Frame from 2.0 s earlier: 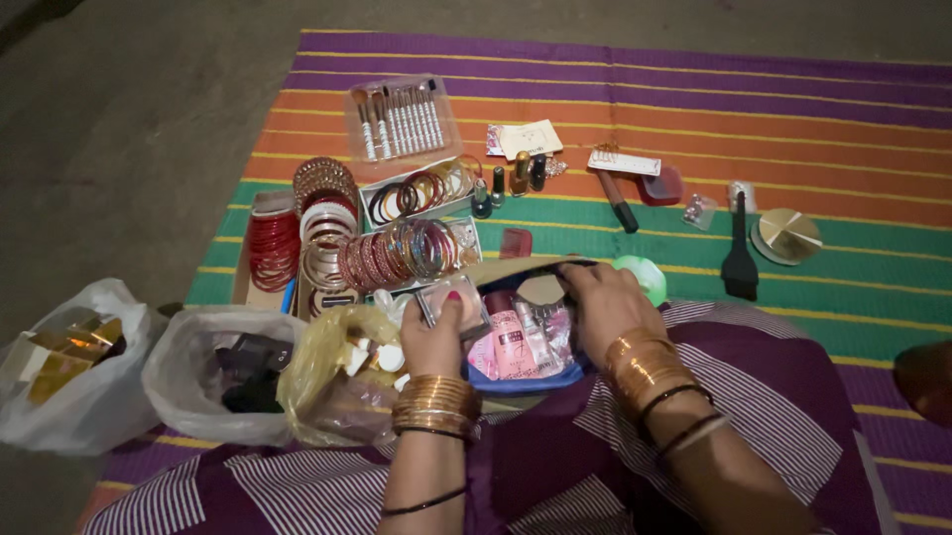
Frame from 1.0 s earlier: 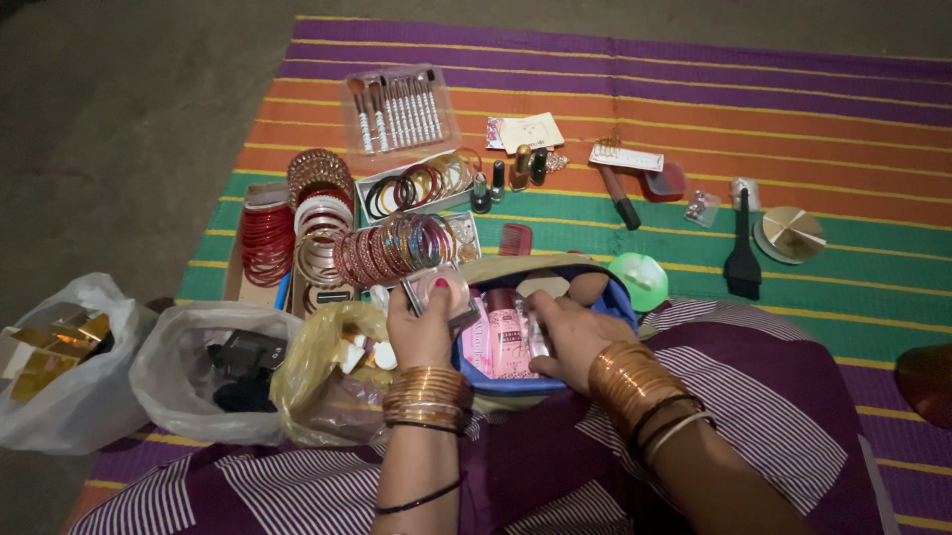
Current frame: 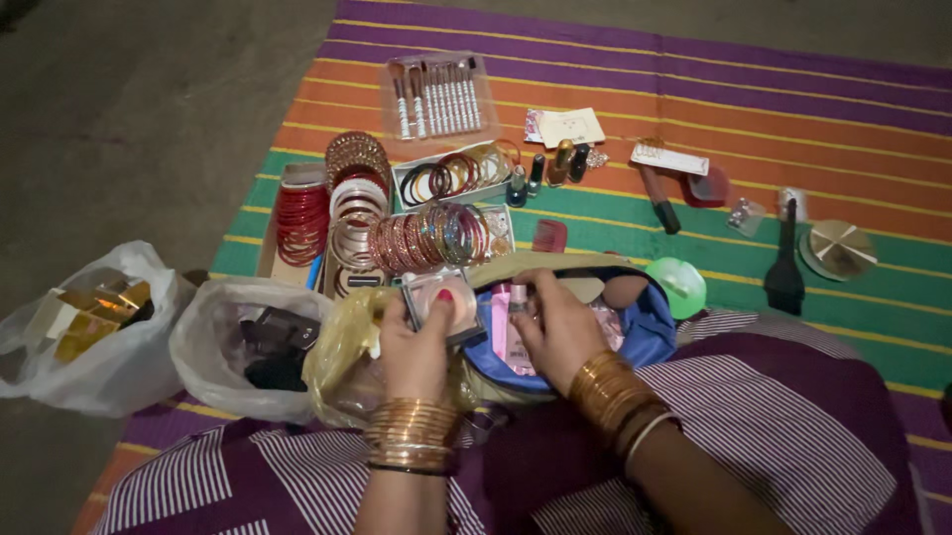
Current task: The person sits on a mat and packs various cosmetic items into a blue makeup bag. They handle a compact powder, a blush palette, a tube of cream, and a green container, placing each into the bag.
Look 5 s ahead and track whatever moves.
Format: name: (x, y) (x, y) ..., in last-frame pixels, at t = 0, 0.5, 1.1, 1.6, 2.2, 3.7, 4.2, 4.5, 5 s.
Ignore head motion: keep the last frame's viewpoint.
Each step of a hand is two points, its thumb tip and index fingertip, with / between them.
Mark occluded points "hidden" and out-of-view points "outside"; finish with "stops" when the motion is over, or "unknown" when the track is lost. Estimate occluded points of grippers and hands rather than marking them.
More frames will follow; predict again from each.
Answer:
square clear powder compact: (442, 305) (458, 309) (451, 310) (460, 318) (458, 318) (464, 314) (506, 300) (524, 304) (572, 339)
pale pink tube with dark label: (534, 322) (532, 313) (542, 319) (530, 321) (509, 328) hidden hidden hidden (497, 325)
clear-wrapped blush palette: (602, 327) (602, 327) (602, 327) (602, 327) (602, 327) (529, 341) (542, 361) stops
left hand: (444, 300)/(435, 285) (466, 298)/(451, 284) (458, 307)/(435, 294) (468, 310)/(446, 294) (457, 312)/(444, 288) (464, 310)/(455, 283) (512, 296)/(492, 265) (519, 296)/(493, 270) (490, 328)/(480, 294)
right hand: (517, 317)/(524, 281) (527, 318)/(540, 298) (541, 329)/(561, 313) (545, 321)/(548, 308) (512, 346)/(519, 310) (552, 330)/(546, 289) (546, 314)/(534, 295) (544, 324)/(537, 296) (580, 342)/(586, 313)

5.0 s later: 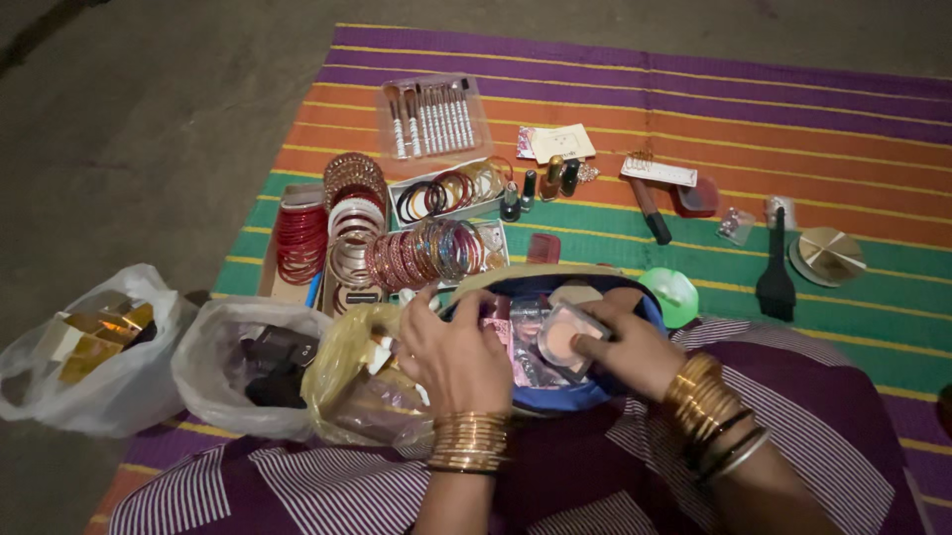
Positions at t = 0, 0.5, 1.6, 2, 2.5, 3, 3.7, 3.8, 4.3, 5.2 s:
square clear powder compact: (570, 339) (543, 329) (533, 312) stops
pale pink tube with dark label: (498, 330) (498, 330) (498, 330) (498, 330) (498, 330) (493, 328) (487, 312) (493, 325) stops
left hand: (488, 329)/(478, 296) (487, 334)/(471, 302) (472, 336)/(465, 300) (473, 339)/(468, 301) (476, 342)/(457, 294) (461, 358)/(450, 299) (476, 325)/(457, 285) (472, 328)/(462, 286) (481, 339)/(469, 289) (471, 336)/(474, 281)
right hand: (578, 342)/(583, 314) (557, 331)/(575, 301) (558, 324)/(560, 286) (577, 330)/(567, 284) (582, 324)/(571, 288) (529, 343)/(489, 319) (533, 363)/(489, 340) (546, 342)/(508, 320) (567, 322)/(569, 279) (614, 307)/(618, 277)

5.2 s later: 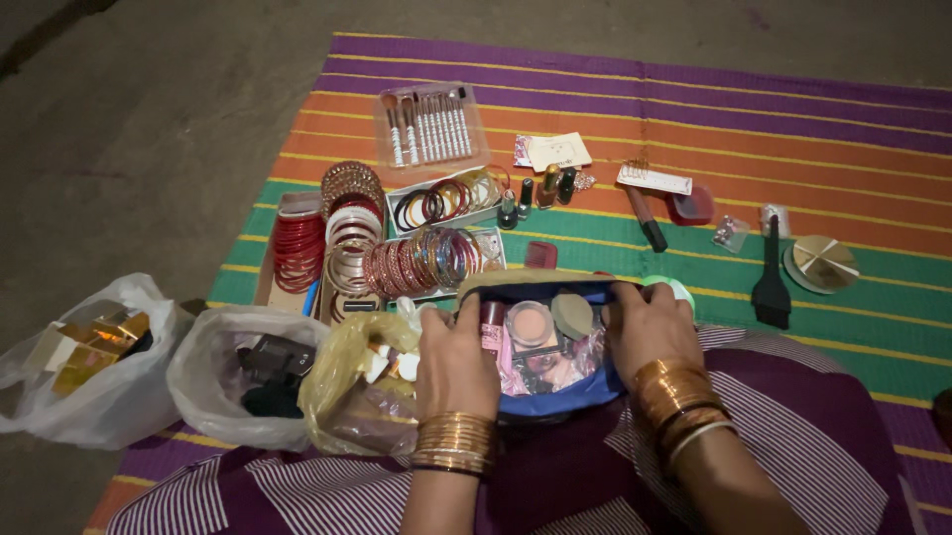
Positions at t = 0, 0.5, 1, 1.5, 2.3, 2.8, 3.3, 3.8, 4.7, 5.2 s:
left hand: (470, 345)/(472, 291) (468, 345)/(468, 288) (471, 346)/(470, 290) (473, 346)/(472, 293) (450, 350)/(456, 294) (457, 369)/(457, 303) (468, 339)/(467, 305) (532, 342)/(528, 318) (649, 413)/(628, 414) (652, 393)/(643, 373)
right hand: (611, 315)/(615, 286) (604, 296)/(637, 300) (560, 338)/(548, 303) (574, 341)/(550, 295) (652, 327)/(629, 264) (649, 325)/(631, 274) (624, 311)/(624, 281) (624, 322)/(625, 300) (636, 303)/(633, 297) (702, 227)/(696, 221)

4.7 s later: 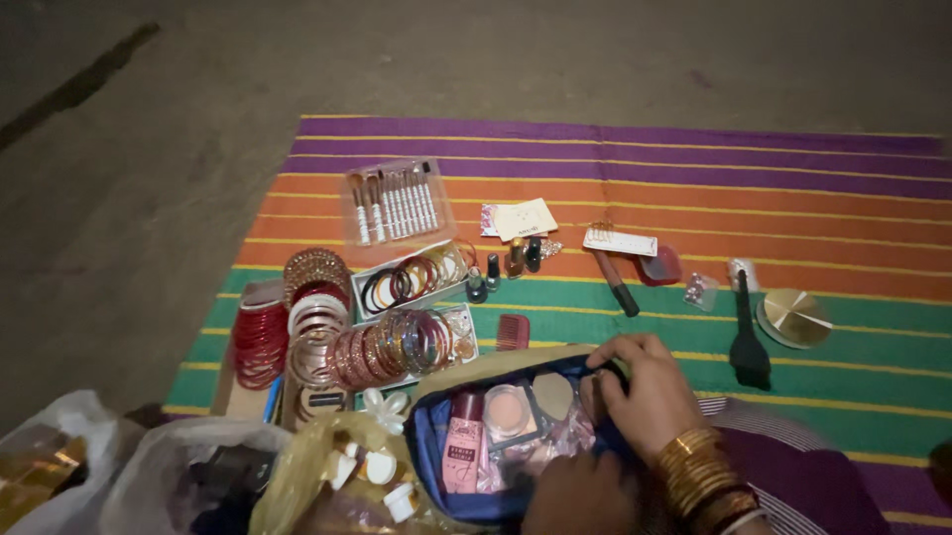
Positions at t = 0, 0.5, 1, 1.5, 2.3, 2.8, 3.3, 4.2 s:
long brown cosmetic stick with black cap: (616, 282) (616, 282) (624, 287) (608, 284) (553, 436) (549, 431) (553, 422) (510, 418)
left hand: (630, 486)/(608, 487) (628, 472)/(618, 449) (643, 471)/(633, 430) (596, 430)/(578, 379) (545, 452)/(529, 442) (543, 445)/(529, 452) (554, 449)/(532, 448) (413, 472)/(420, 457)
right hand: (604, 375)/(600, 367) (666, 284)/(660, 277) (633, 334)/(631, 314) (666, 281)/(651, 283) (563, 397)/(576, 412) (566, 391)/(563, 409) (569, 386)/(566, 411) (567, 394)/(561, 398)

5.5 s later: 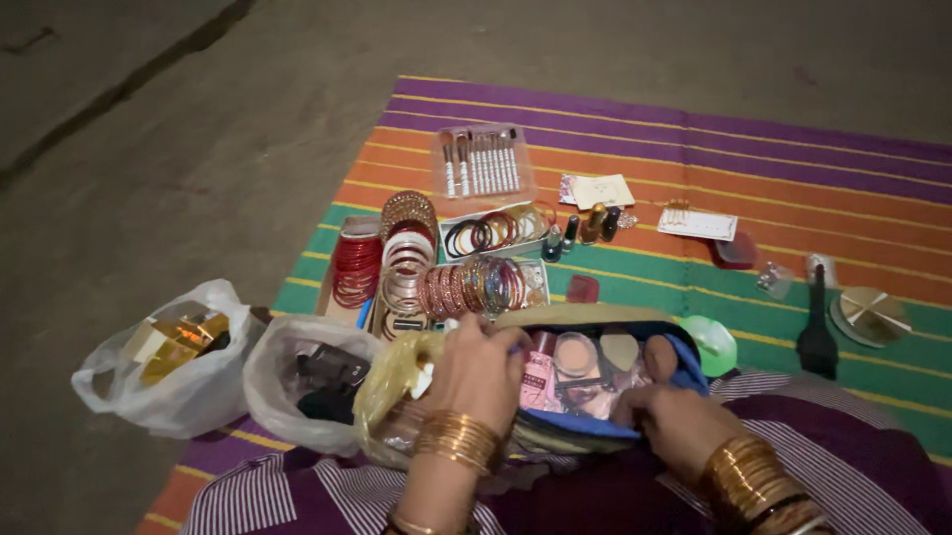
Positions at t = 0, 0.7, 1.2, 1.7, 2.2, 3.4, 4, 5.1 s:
blue makeup bag: (589, 374) (594, 376) (598, 375) (600, 376) (594, 377) (600, 389) (613, 379) (582, 384)
pale pink tube with dark label: (537, 372) (537, 372) (569, 392) (574, 406) (555, 416) (555, 416) hidden (550, 430)
bright pink floral cream tube: hidden hidden (539, 360) (539, 360) (539, 360) (541, 341) (439, 350) (438, 416)
left hand: (521, 355)/(521, 341) (549, 394)/(511, 335) (552, 404)/(548, 369) (546, 395)/(533, 373) (504, 387)/(505, 355) (520, 404)/(518, 388) (538, 435)/(528, 441) (491, 395)/(493, 371)
right hand: (643, 413)/(621, 416) (621, 399)/(615, 390) (580, 399)/(581, 369) (592, 416)/(598, 385) (562, 364)/(552, 342) (564, 307)/(606, 282) (445, 322)/(473, 288) (572, 446)/(562, 410)

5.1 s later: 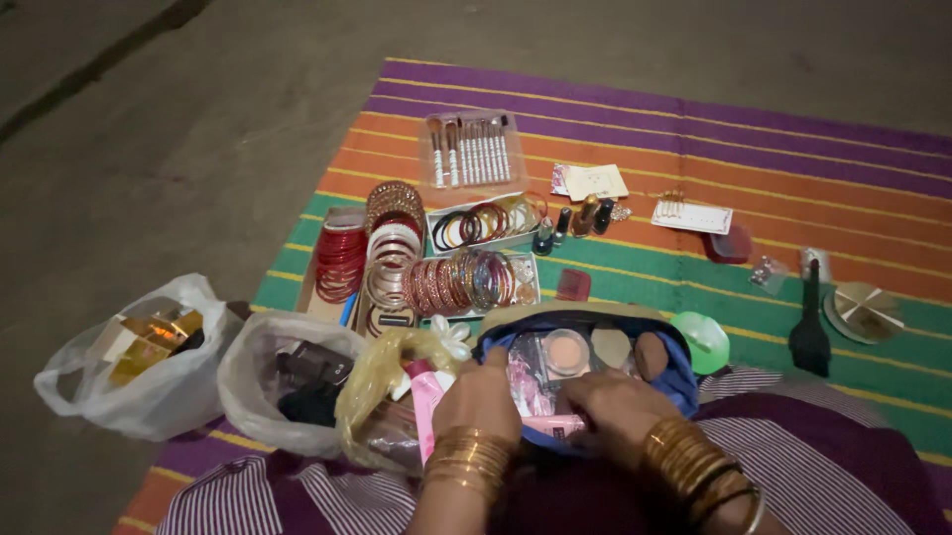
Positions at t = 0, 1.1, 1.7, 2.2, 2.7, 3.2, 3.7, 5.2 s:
blue makeup bag: (586, 377) (587, 379) (612, 373) (618, 375) (616, 376) (611, 382) (617, 389) (613, 390)
pale pink tube with dark label: (556, 425) (551, 365) stops
round green container: (701, 342) (696, 343) (705, 324) (725, 330) (714, 328) (719, 323) (812, 226) (606, 424)
left hand: (494, 390)/(496, 365) (509, 380)/(503, 343) (548, 385)/(529, 339) (553, 399)/(523, 341) (615, 451)/(602, 429) (627, 482)/(620, 479) (639, 511)/(637, 503) (651, 515)/(635, 523)
right hand: (577, 441)/(566, 404) (672, 380)/(689, 349) (719, 363)/(718, 350) (716, 348)/(707, 319) (744, 333)/(763, 323) (722, 343)/(715, 299) (797, 256)/(872, 206) (626, 438)/(608, 376)

